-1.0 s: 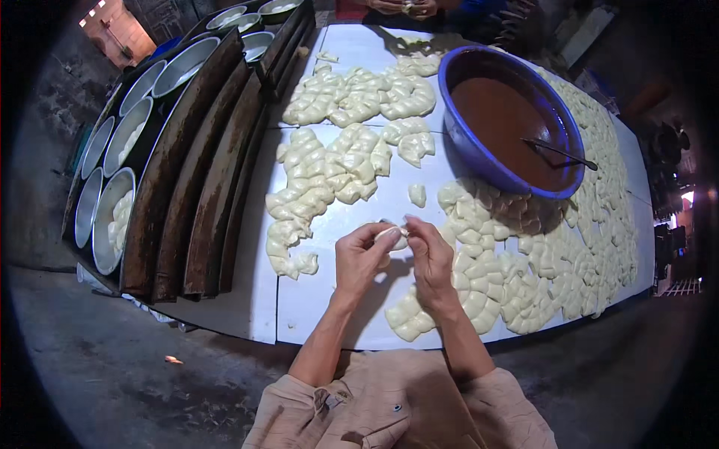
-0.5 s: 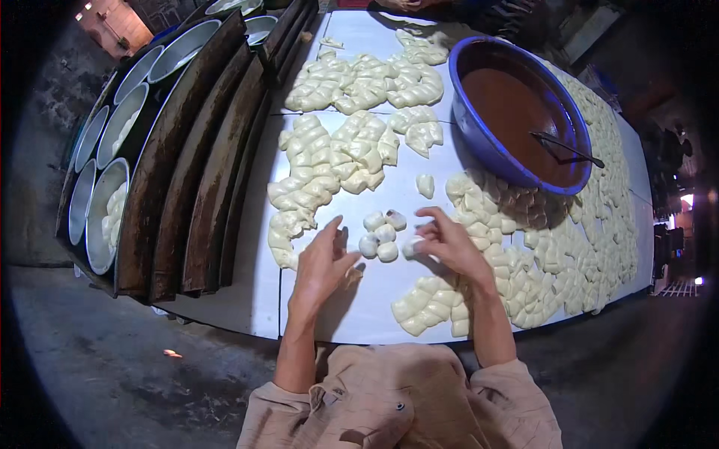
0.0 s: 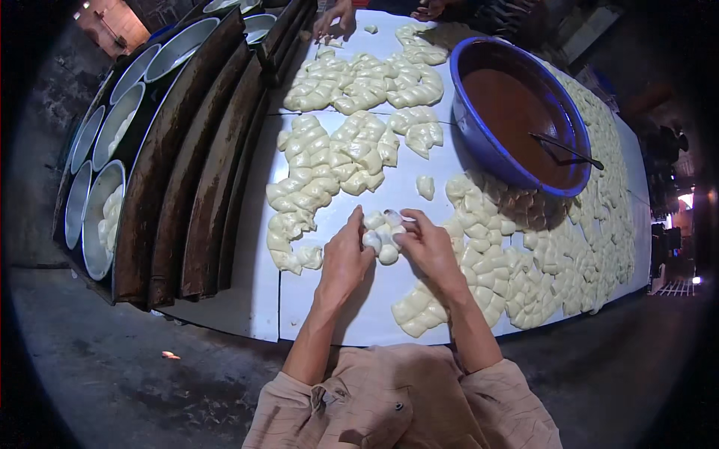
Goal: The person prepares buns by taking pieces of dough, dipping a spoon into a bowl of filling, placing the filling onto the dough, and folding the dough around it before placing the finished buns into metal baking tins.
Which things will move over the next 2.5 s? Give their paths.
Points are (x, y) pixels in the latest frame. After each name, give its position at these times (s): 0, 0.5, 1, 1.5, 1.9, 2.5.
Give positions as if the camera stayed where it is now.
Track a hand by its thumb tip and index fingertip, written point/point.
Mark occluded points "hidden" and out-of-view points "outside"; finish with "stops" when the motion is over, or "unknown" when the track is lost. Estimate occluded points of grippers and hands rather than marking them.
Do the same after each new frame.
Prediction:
cluster of filled dough buns: (383, 236) (384, 235) (387, 236) (136, 230) (84, 204) (93, 197)
left hand: (372, 249)/(355, 207) (371, 252)/(358, 208) (386, 248)/(377, 213) (152, 269)/(100, 196) (81, 222)/(77, 191) (89, 210)/(80, 183)
right hand: (400, 234)/(406, 212) (409, 222)/(410, 208) (399, 230)/(392, 219) (153, 196)/(150, 166) (83, 185)/(89, 180) (104, 185)/(99, 174)

